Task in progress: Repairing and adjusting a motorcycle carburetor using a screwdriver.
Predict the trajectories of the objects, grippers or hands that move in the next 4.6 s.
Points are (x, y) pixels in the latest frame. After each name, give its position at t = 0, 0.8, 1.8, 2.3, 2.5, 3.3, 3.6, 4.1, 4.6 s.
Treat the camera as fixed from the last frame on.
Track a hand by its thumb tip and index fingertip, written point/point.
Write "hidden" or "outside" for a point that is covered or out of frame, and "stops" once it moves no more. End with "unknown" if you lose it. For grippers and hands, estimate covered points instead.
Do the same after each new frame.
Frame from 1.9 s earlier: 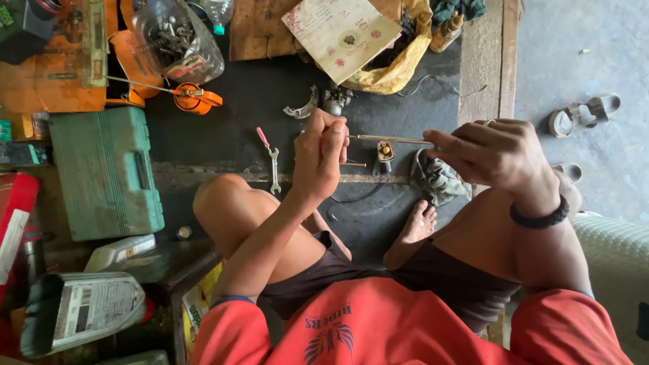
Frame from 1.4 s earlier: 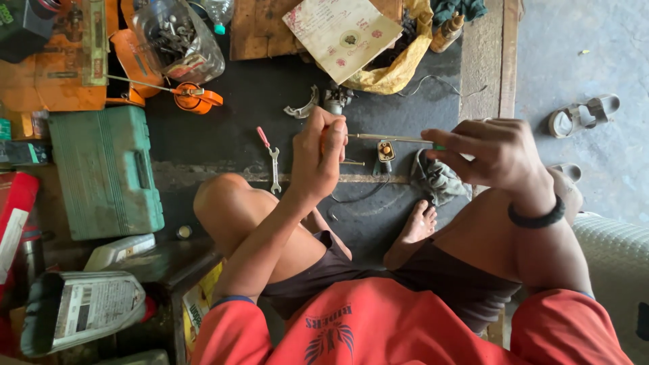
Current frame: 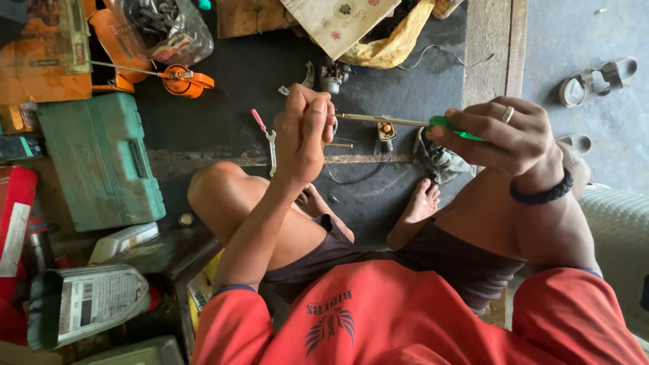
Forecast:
right hand: (442, 127)/(433, 130) (428, 133)/(437, 121) (436, 128)/(433, 130) (429, 132)/(436, 115) (436, 127)/(432, 117) (431, 131)/(430, 119) (425, 131)/(435, 130) (430, 132)/(438, 112) (429, 130)/(430, 118)

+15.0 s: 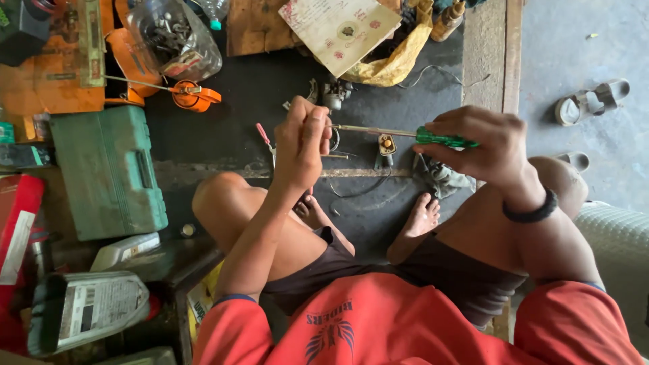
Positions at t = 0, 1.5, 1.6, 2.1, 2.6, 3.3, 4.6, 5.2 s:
right hand: (418, 147)/(432, 127) (420, 154)/(429, 130) (414, 148)/(430, 127) (412, 151)/(414, 129) (423, 147)/(413, 138) (412, 149)/(405, 131) stops

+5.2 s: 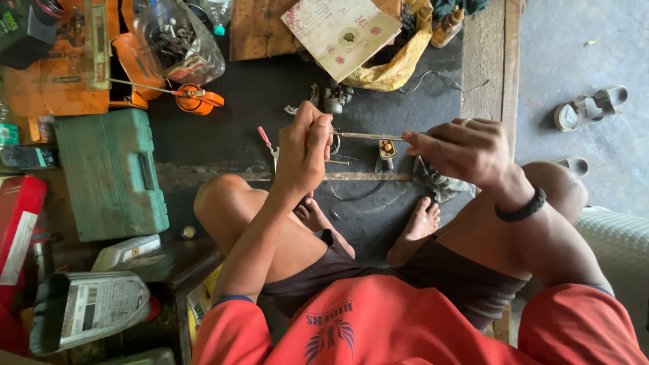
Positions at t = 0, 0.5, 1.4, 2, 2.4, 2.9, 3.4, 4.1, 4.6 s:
green-handled screwdriver: (399, 139) (400, 142) (402, 140) (400, 138) (399, 138) (406, 148) (402, 132) (406, 133) (406, 126)
left hand: (325, 116)/(324, 132) (323, 117)/(320, 132) (329, 120)/(326, 135) (327, 116)/(328, 130) (326, 116)/(326, 130) (333, 123)/(331, 129) (316, 105)/(322, 118) (327, 111)/(326, 124) (316, 101)/(327, 112)
right hand: (413, 146)/(406, 133) (410, 158)/(400, 137) (416, 155)/(407, 137) (415, 150)/(405, 132) (412, 148)/(404, 133) (422, 157)/(406, 148) (412, 144)/(417, 125) (419, 140)/(427, 133) (417, 132)/(423, 130)

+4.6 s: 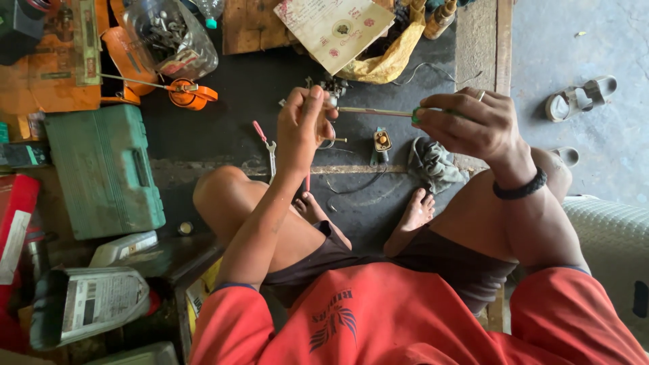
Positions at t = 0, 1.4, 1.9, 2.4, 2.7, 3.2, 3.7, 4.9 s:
green-handled screwdriver: (405, 114) (398, 123) (399, 122) (397, 124) (398, 125) (400, 131) (399, 117) (392, 124)
small orange part with wire loop: (321, 117) (307, 111) (308, 111) (304, 108) (309, 110) (316, 109) (295, 109) (311, 113)
left hand: (315, 90)/(325, 102) (294, 78)/(307, 88) (295, 78)/(308, 89) (285, 77)/(301, 86) (294, 80)/(310, 83) (304, 86)/(319, 89) (305, 84)/(317, 82) (303, 88)/(323, 104)
right hand: (416, 119)/(422, 117) (416, 128)/(420, 123) (416, 126)/(418, 121) (431, 128)/(410, 131) (423, 126)/(415, 130) (412, 139)/(417, 127) (417, 127)/(423, 109) (413, 138)/(417, 122)

